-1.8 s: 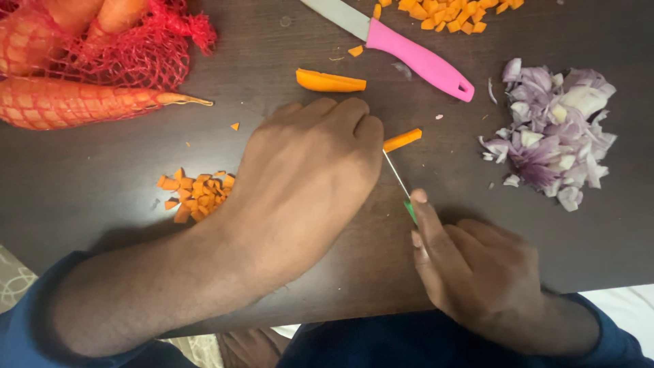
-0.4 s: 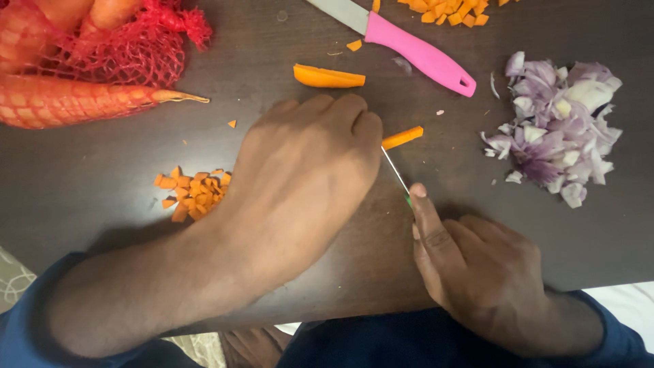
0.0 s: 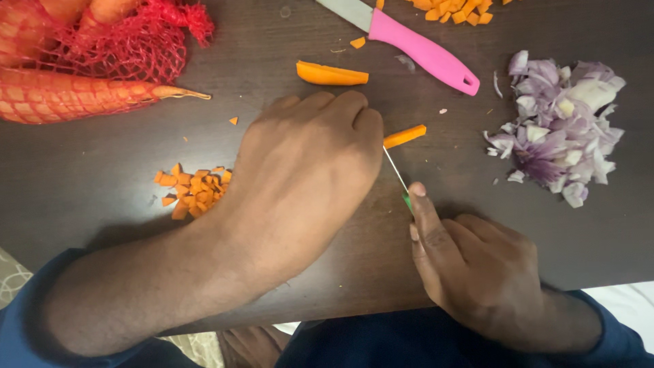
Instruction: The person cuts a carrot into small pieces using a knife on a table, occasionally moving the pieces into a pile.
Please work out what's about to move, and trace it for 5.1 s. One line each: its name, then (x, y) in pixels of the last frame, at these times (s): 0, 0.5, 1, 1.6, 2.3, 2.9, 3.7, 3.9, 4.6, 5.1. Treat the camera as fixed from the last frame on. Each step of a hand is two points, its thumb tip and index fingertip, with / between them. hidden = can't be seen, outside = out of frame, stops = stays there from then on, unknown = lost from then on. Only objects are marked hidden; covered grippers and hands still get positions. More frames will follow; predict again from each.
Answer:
left hand: (356, 161)/(351, 156) (338, 165)/(344, 153) (344, 169)/(347, 154) (344, 172)/(347, 154) (345, 160)/(346, 153) (345, 160)/(346, 153) (344, 162)/(344, 154) (342, 162)/(343, 154) (353, 152)/(348, 147) (351, 154)/(346, 146)

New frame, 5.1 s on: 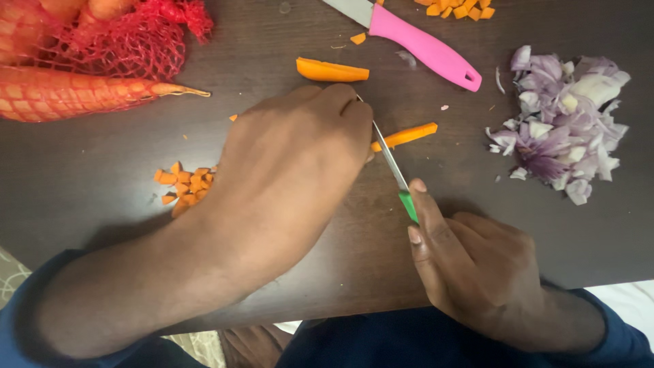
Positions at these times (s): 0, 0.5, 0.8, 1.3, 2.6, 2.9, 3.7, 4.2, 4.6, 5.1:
green-handled knife: (404, 189) (403, 189) (402, 189) (401, 192) (461, 208) (459, 212) (465, 211) (461, 212) (429, 201) (437, 202)
carrot stick: (405, 137) (410, 136) (406, 137) (404, 139) (398, 136) (412, 139) (377, 168) (379, 177) (404, 141) (412, 140)
left hand: (348, 150)/(343, 142) (352, 148)/(339, 142) (360, 147)/(339, 145) (357, 146)/(336, 149) (358, 180)/(411, 130) (369, 206)/(409, 126) (351, 202)/(407, 128) (361, 216)/(385, 146) (401, 184)/(389, 110) (399, 178)/(394, 99)
right hand: (418, 226)/(414, 185) (413, 228)/(413, 183) (415, 226)/(412, 183) (414, 228)/(412, 185) (467, 242)/(479, 200) (468, 248)/(478, 206) (475, 249)/(488, 207) (467, 251)/(478, 204) (437, 241)/(447, 197) (447, 240)/(457, 196)

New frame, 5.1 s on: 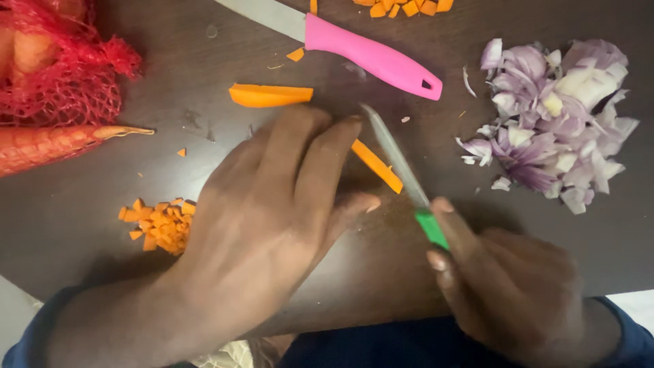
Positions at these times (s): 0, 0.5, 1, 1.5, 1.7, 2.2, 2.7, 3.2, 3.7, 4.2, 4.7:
green-handled knife: (422, 209) (415, 215) (410, 221) (405, 222) (407, 223) (401, 230) (404, 209) (400, 220) (399, 212) (415, 234) (420, 238)
carrot stick: (376, 166) (373, 176) (383, 183) (378, 181) (375, 184) (377, 181) (378, 179) (378, 182) (367, 177) (369, 192) (370, 194)
left hand: (368, 207)/(347, 122) (367, 211)/(372, 115) (343, 173)/(370, 127) (341, 179)/(361, 134) (337, 176)/(357, 136) (350, 159)/(355, 139) (332, 188)/(349, 150) (334, 185)/(357, 144) (344, 209)/(367, 173) (340, 194)/(352, 171) (340, 184)/(346, 163)
right hand: (436, 248)/(442, 204) (434, 251)/(436, 209) (428, 254)/(430, 214) (427, 253)/(420, 216) (430, 253)/(423, 214) (428, 253)/(421, 219) (426, 249)/(416, 206) (442, 265)/(415, 219) (423, 246)/(411, 205) (438, 265)/(430, 230) (449, 268)/(440, 240)

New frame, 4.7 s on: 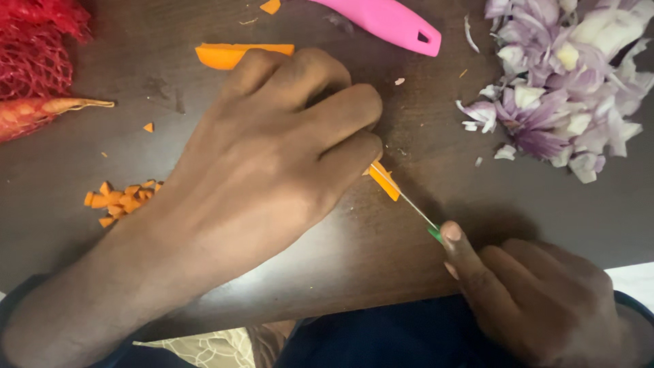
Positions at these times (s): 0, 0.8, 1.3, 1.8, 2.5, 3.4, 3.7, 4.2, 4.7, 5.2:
green-handled knife: (432, 226) (427, 227) (442, 227) (423, 215) (423, 221) (445, 216) (451, 217) (446, 218) (446, 223) (476, 220)
carrot stick: (381, 177) (366, 178) (365, 177) hidden hidden (341, 174) (343, 174) (342, 174) (347, 176) (341, 179)
left hand: (349, 166)/(356, 143) (368, 186)/(350, 171) (349, 186)/(345, 165) (342, 202)/(357, 162) (320, 189)/(327, 170) (289, 174)/(330, 124) (295, 185)/(316, 150) (301, 183)/(327, 148) (302, 187)/(324, 151) (292, 187)/(281, 178)
right hand: (461, 258)/(454, 228) (464, 268)/(447, 230) (469, 259)/(459, 231) (478, 270)/(438, 223) (482, 275)/(444, 233) (480, 254)/(470, 220) (480, 257)/(474, 222) (470, 250)/(465, 222) (476, 252)/(465, 228) (515, 259)/(497, 231)

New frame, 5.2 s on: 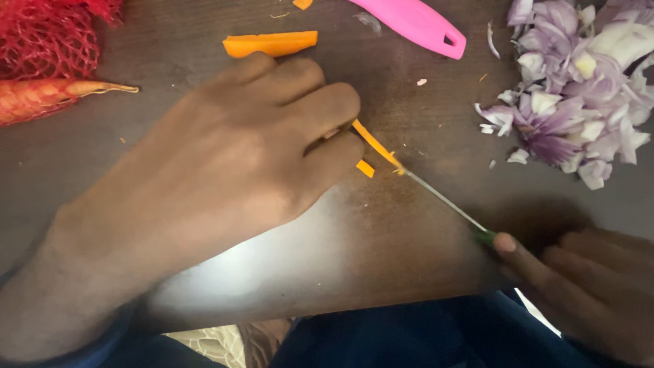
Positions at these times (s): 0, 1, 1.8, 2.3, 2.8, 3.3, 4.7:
green-handled knife: (481, 229) (423, 189) (410, 189) (413, 193) (412, 193) (410, 194) (404, 185)
carrot stick: (364, 168) (381, 127) (374, 130) (366, 144) (372, 137) hidden hidden
thin carrot sliver: (377, 146) (404, 114) stops
left hand: (316, 172)/(307, 162) (342, 158)/(340, 138) (365, 142)/(348, 129) (360, 163)/(344, 130) (365, 149)/(345, 140) (365, 147)/(348, 138) (358, 147)/(345, 140)
right hand: (517, 270)/(502, 240) (438, 228)/(444, 199) (430, 231)/(427, 193) (431, 229)/(433, 202) (428, 229)/(429, 203) (425, 235)/(424, 198) (420, 230)/(420, 187)

